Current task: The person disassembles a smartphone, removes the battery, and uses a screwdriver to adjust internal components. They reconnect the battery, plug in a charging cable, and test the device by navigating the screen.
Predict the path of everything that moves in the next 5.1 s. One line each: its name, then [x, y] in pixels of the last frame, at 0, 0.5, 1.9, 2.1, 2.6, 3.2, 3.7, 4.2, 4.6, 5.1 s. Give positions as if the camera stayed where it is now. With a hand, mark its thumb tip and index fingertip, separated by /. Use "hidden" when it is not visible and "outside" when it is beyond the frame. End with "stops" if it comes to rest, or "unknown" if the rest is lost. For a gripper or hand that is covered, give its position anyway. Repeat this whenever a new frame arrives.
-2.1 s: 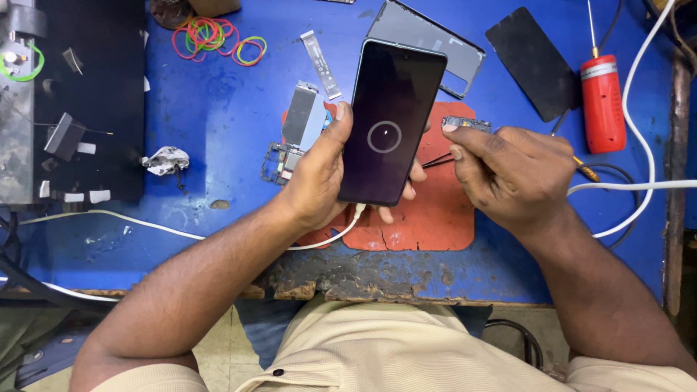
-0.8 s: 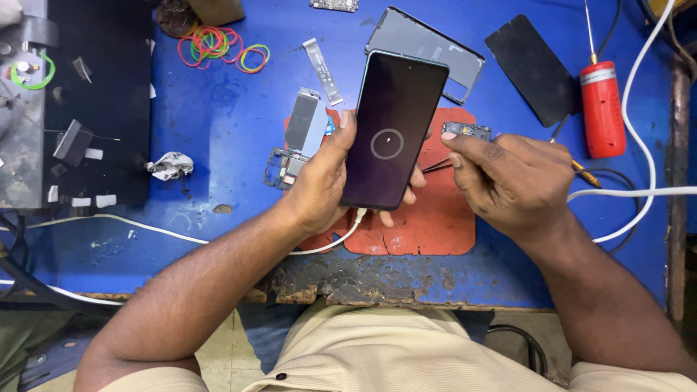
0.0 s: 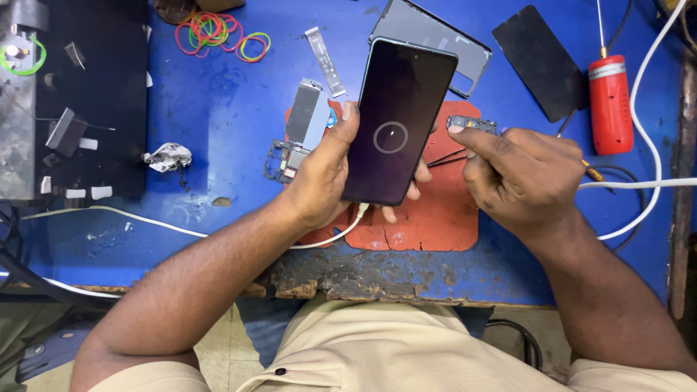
smartphone: [399, 122] [396, 120] [393, 114] [392, 112] [392, 112] [397, 119] [409, 138] [406, 132] [404, 129] [402, 127]
small black speaker module: [473, 125] [473, 125] [473, 125] [473, 125] [460, 124] [454, 125] [463, 127] [459, 126] [456, 125] [453, 125]
metal tweezers: [451, 158] [451, 158] [504, 105] [494, 88] stops
left hand: [343, 104]/[416, 130] [342, 102]/[417, 128] [336, 99]/[412, 123] [336, 99]/[412, 122] [335, 98]/[409, 124] [344, 104]/[414, 133] [363, 120]/[421, 162] [358, 117]/[419, 159] [355, 115]/[420, 149] [352, 110]/[417, 139]
right hand: [484, 143]/[463, 128] [502, 120]/[488, 109] [505, 103]/[508, 93] [489, 109]/[493, 101] [469, 127]/[475, 114] [456, 135]/[461, 118] [458, 135]/[468, 123] [453, 134]/[463, 119] stops

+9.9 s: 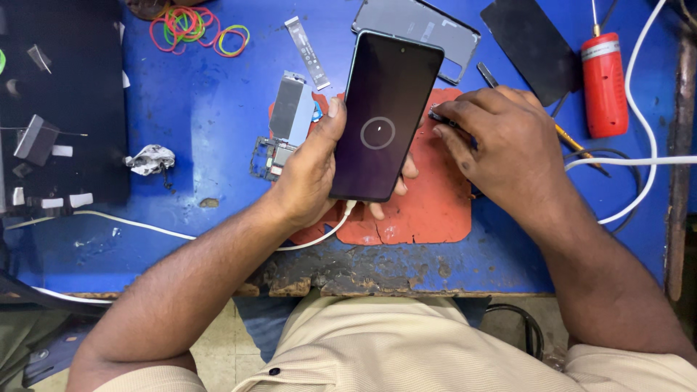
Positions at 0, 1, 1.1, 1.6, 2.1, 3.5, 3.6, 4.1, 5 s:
smartphone: [386, 117] [384, 116] [383, 116] [380, 113] [375, 110] [372, 106] [364, 101] stops
left hand: [329, 99]/[401, 122] [328, 99]/[399, 123] [327, 98]/[399, 124] [325, 97]/[398, 120] [316, 89]/[405, 109] [313, 90]/[395, 110] [307, 88]/[391, 107] [300, 87]/[384, 105] [302, 86]/[386, 104]
right hand: [440, 131]/[442, 115] [456, 117]/[451, 110] [476, 107]/[462, 102] [471, 109]/[475, 84] [463, 111]/[468, 91] [474, 105]/[469, 98] [461, 115]/[460, 102] [445, 122]/[463, 112] [474, 116]/[469, 102]

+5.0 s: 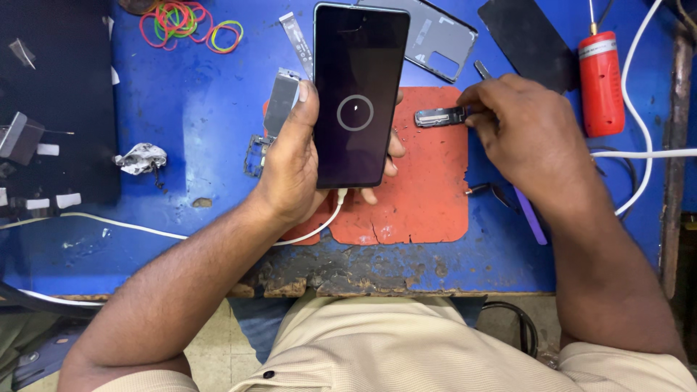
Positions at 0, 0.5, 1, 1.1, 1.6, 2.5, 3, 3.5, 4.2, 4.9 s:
left hand: [297, 84]/[384, 102] [298, 83]/[383, 105] [302, 86]/[385, 106] [303, 85]/[387, 106] [310, 86]/[389, 109] stops
right hand: [472, 115]/[468, 100] [445, 129]/[446, 107] [439, 123]/[446, 100] [440, 126]/[445, 99] [443, 125]/[442, 102] [440, 132]/[441, 106] [439, 135]/[439, 107] stops

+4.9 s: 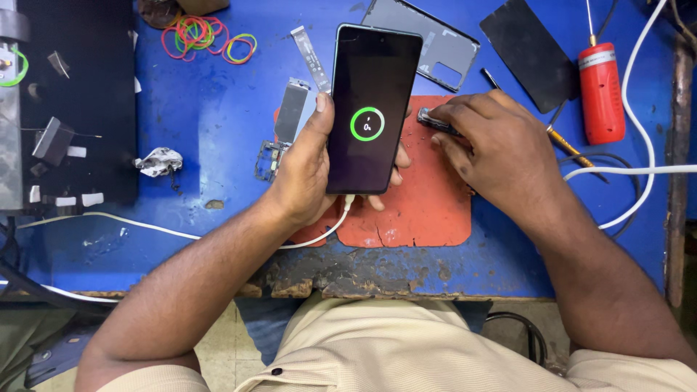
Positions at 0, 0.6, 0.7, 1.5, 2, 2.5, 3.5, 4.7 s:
smartphone: [371, 109] [381, 118] [378, 117] [413, 151] [466, 129] [435, 144] [455, 132] [378, 231]
white charging cable: [175, 233] [174, 235] [173, 235] [175, 239] [181, 228] [182, 232] [180, 236] [77, 290]
left hand: [318, 96]/[392, 115] [327, 105]/[396, 125] [326, 105]/[395, 124] [374, 140]/[408, 98] [381, 180]/[389, 163] [369, 224]/[362, 222] [353, 238]/[355, 229] [280, 282]/[278, 275]
right hand: [438, 141]/[437, 115] [438, 140]/[440, 122] [441, 136]/[441, 123] [409, 180]/[410, 163] [442, 163]/[447, 136] [411, 191]/[425, 150] [419, 193]/[439, 139] [423, 256]/[405, 236]

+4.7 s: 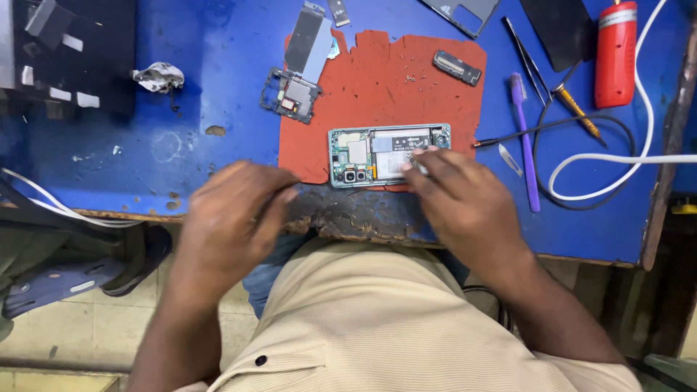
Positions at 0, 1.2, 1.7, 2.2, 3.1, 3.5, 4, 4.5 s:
smartphone: [390, 156] [416, 142] [443, 141] [424, 144] [421, 141] [418, 142] [443, 143] [415, 159]
small teal circuit board: [440, 145] [440, 145] [440, 145] [444, 141] hidden hidden [474, 145] [480, 155]
left hand: [291, 191]/[290, 180] [456, 151]/[462, 131] [454, 116]/[460, 107] [452, 129]/[457, 124] [458, 141]/[459, 129] [455, 141]/[458, 128] [444, 155]/[450, 107] [407, 194]/[419, 122]
right hand: [431, 185]/[417, 161] [476, 168]/[476, 144] [475, 158]/[482, 139] [475, 158]/[482, 138] [478, 158]/[483, 143] [476, 159]/[481, 142] [506, 157]/[516, 148] [509, 168]/[519, 162]

